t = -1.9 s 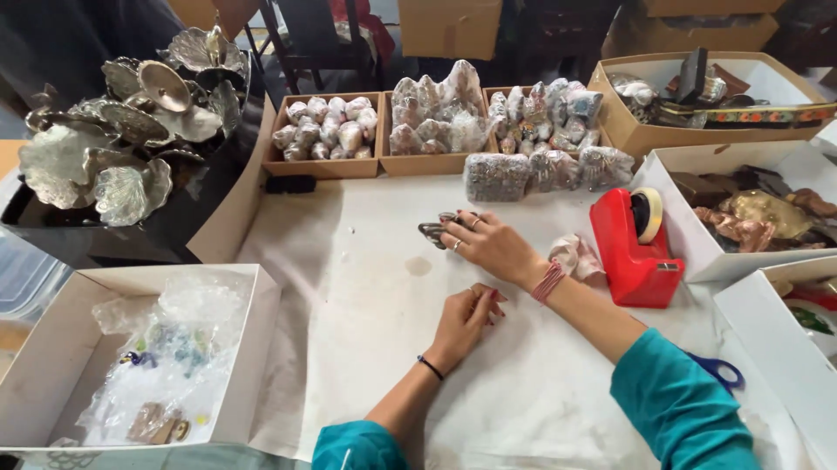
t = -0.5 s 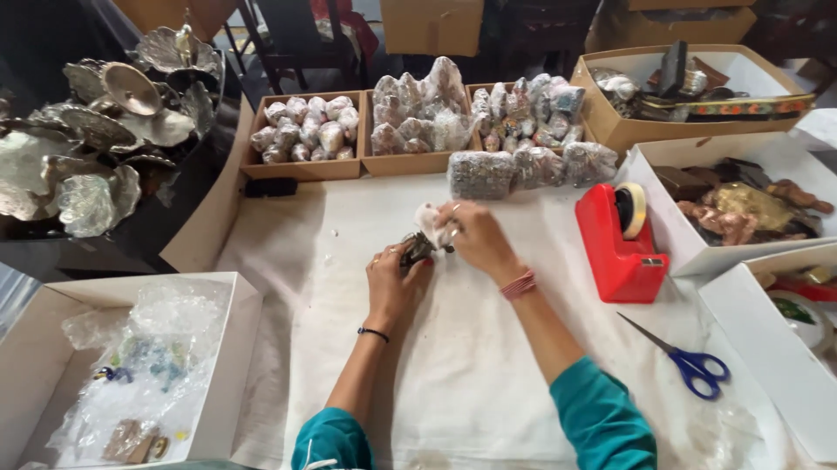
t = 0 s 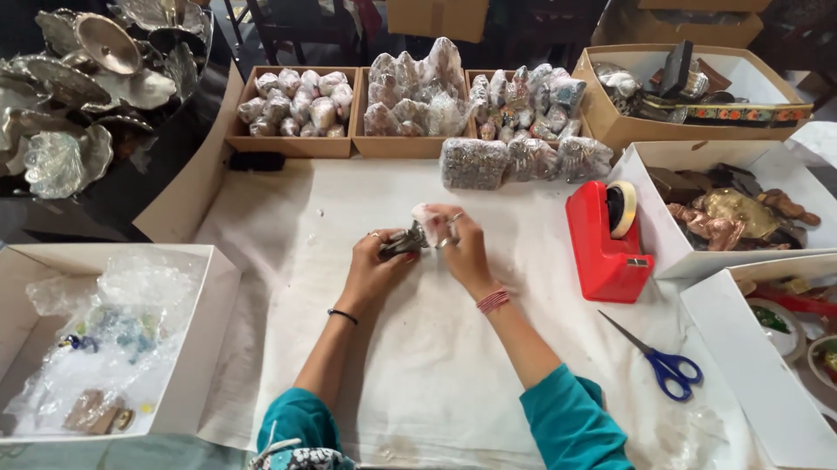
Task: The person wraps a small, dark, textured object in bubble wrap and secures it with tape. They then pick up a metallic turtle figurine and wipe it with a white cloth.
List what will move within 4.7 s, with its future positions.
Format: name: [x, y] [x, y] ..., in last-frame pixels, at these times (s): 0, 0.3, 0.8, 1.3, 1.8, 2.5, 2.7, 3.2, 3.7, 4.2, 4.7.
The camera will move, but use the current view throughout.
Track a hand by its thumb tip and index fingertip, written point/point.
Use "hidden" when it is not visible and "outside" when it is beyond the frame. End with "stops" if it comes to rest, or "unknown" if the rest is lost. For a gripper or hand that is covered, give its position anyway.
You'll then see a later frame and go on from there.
metallic turtle figurine: [404, 242] [413, 246] [409, 243] [408, 245] [413, 242] [413, 242] [419, 236] [418, 238] [417, 239] [419, 238] [425, 235]
white wiping cloth: [430, 223] [432, 225] [423, 221] [419, 219] [427, 223] [429, 220] [439, 221] [434, 214] [436, 214] [439, 209] [441, 209]
left hand: [406, 255]/[402, 238] [419, 267]/[411, 239] [419, 257]/[409, 243] stops
right hand: [439, 216]/[433, 207] [438, 226]/[435, 217] [428, 225]/[423, 213] [431, 228]/[430, 211] [433, 229]/[430, 215] [439, 228]/[438, 209] [452, 221]/[440, 225] [447, 224]/[443, 214] [441, 219]/[437, 215] [444, 222]/[443, 211] [457, 219]/[448, 225]

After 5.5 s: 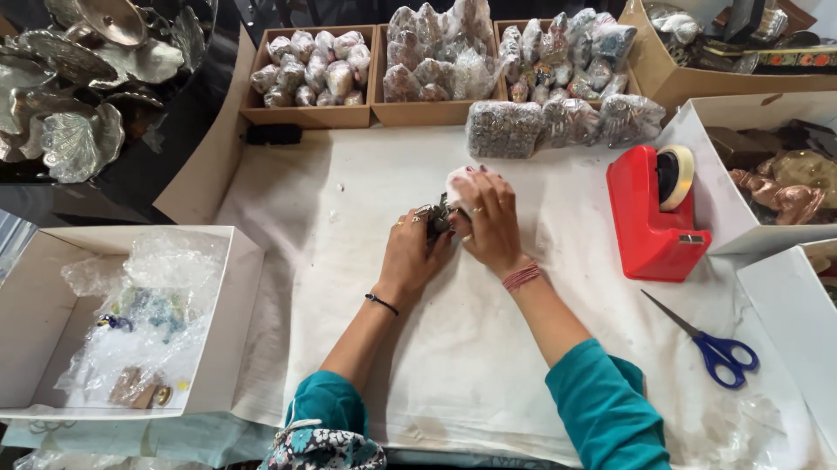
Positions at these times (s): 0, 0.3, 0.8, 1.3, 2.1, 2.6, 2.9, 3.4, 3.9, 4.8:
metallic turtle figurine: [437, 219] [434, 222] [433, 223] [431, 222] [433, 224] [433, 223] [441, 217] [453, 215] [446, 219] [444, 213]
right hand: [456, 207]/[460, 178] [452, 214]/[441, 191] [451, 211]/[448, 199] [442, 214]/[438, 199] [453, 212]/[447, 203] [455, 213]/[441, 206] [466, 207]/[459, 184] [480, 194]/[474, 187] [474, 200]/[460, 184] [475, 195]/[485, 188]

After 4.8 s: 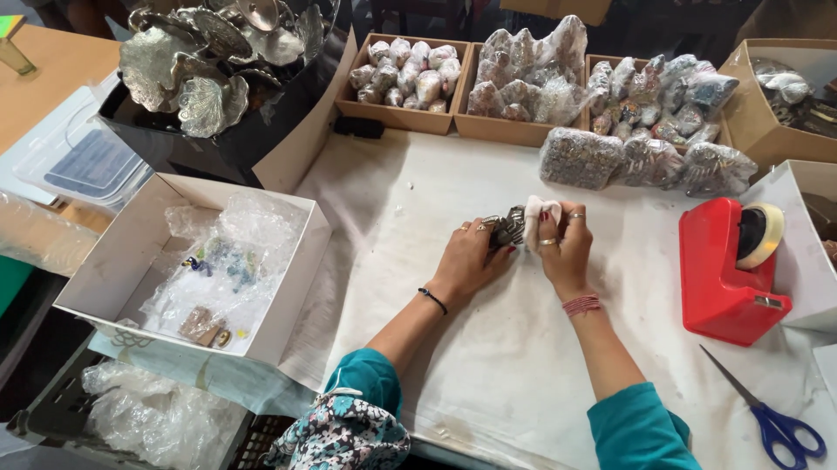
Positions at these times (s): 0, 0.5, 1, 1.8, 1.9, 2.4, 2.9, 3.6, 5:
metallic turtle figurine: [507, 227] [508, 229] [507, 227] [493, 213] [487, 210] [484, 211] [483, 212] [494, 217] [498, 221]
white wiping cloth: [536, 217] [535, 218] [534, 222] [522, 220] [513, 223] [508, 227] [506, 226] [521, 225] [528, 231]
left hand: [508, 250]/[498, 229] [508, 249]/[499, 225] [508, 248]/[497, 228] [498, 231]/[480, 203] [494, 223]/[478, 203] [495, 220]/[470, 208] [492, 220]/[467, 209] [505, 229]/[477, 213] [506, 229]/[481, 214]
right hand: [542, 215]/[553, 210] [550, 210]/[546, 208] [548, 212]/[546, 219] [530, 226]/[526, 199] [520, 225]/[520, 203] [511, 228]/[515, 212] [510, 229]/[511, 209] [523, 220]/[522, 217] [527, 223]/[531, 216]

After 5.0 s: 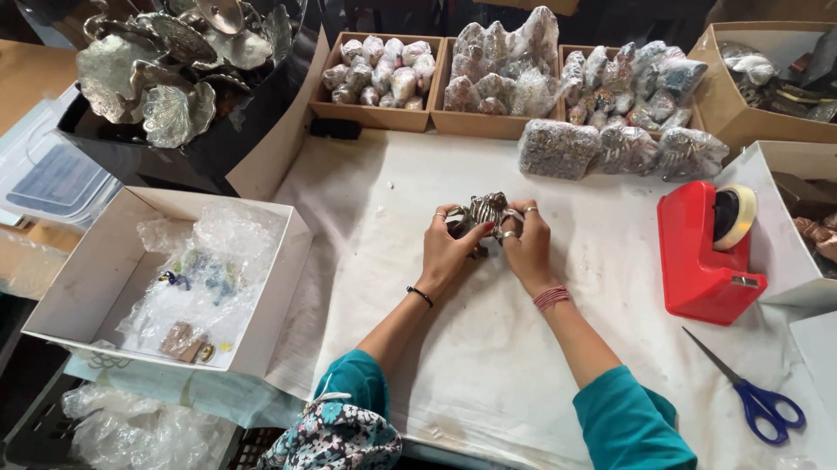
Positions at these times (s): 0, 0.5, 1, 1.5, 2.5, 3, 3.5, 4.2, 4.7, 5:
metallic turtle figurine: [480, 215] [466, 207] [460, 207] [458, 205] [459, 205] [458, 206] [470, 211] [467, 214] [470, 212] [466, 207]
white wiping cloth: [510, 225] [494, 224] [491, 220] [489, 220] [487, 221] [487, 216] [500, 222] [504, 229] [507, 227] [509, 205]
left hand: [487, 224]/[462, 209] [474, 214]/[449, 204] [468, 211]/[444, 204] [467, 210]/[442, 202] [466, 209]/[443, 201] [463, 208]/[442, 199] [472, 213]/[453, 203] [464, 208]/[453, 203] [467, 209]/[456, 205] [463, 206]/[450, 202]
right hand: [509, 217]/[512, 209] [489, 222]/[497, 206] [489, 221]/[491, 211] [494, 223]/[495, 209] [496, 219]/[499, 210] [492, 225]/[498, 215] [501, 218]/[504, 221] [500, 221]/[489, 215] [508, 225]/[493, 209] [508, 211]/[498, 209]

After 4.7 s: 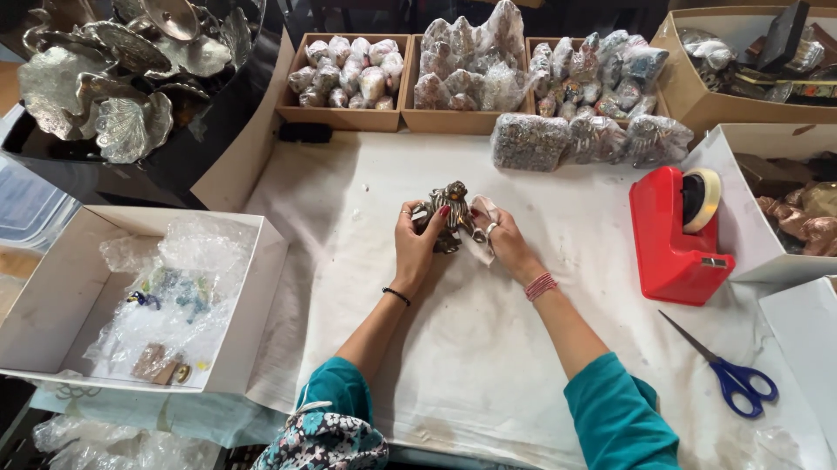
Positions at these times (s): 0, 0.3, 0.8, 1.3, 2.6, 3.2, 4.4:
white wiping cloth: [483, 225] [483, 203] [465, 210] [460, 213] stops
left hand: [441, 210]/[430, 206] [436, 207]/[424, 203] [427, 207]/[418, 206] stops
right hand: [483, 222]/[468, 208] [482, 209]/[473, 207] [471, 215]/[468, 206] [471, 217]/[472, 208] [471, 217]/[467, 209] [463, 222]/[463, 210] [462, 221]/[464, 213]

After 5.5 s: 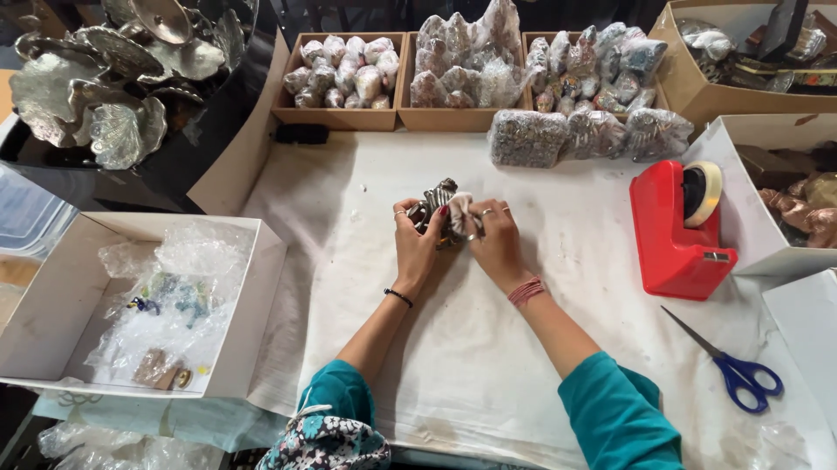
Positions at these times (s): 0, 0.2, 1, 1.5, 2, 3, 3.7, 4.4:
metallic turtle figurine: [437, 209] [442, 207] [453, 211] [457, 222] [448, 234] stops
white wiping cloth: [462, 213] [475, 205] [484, 203] [493, 191] [473, 205] [477, 202] [471, 200] [465, 198]
left hand: [440, 208]/[420, 203] [448, 212]/[423, 202] [464, 228]/[436, 197] [466, 236]/[451, 207] [467, 237]/[456, 214] stops
right hand: [469, 214]/[473, 209] [481, 208]/[484, 202] [485, 213]/[485, 187] [492, 219]/[471, 198] [456, 232]/[448, 224] [474, 221]/[457, 207] [465, 222]/[458, 203] [466, 219]/[461, 204]

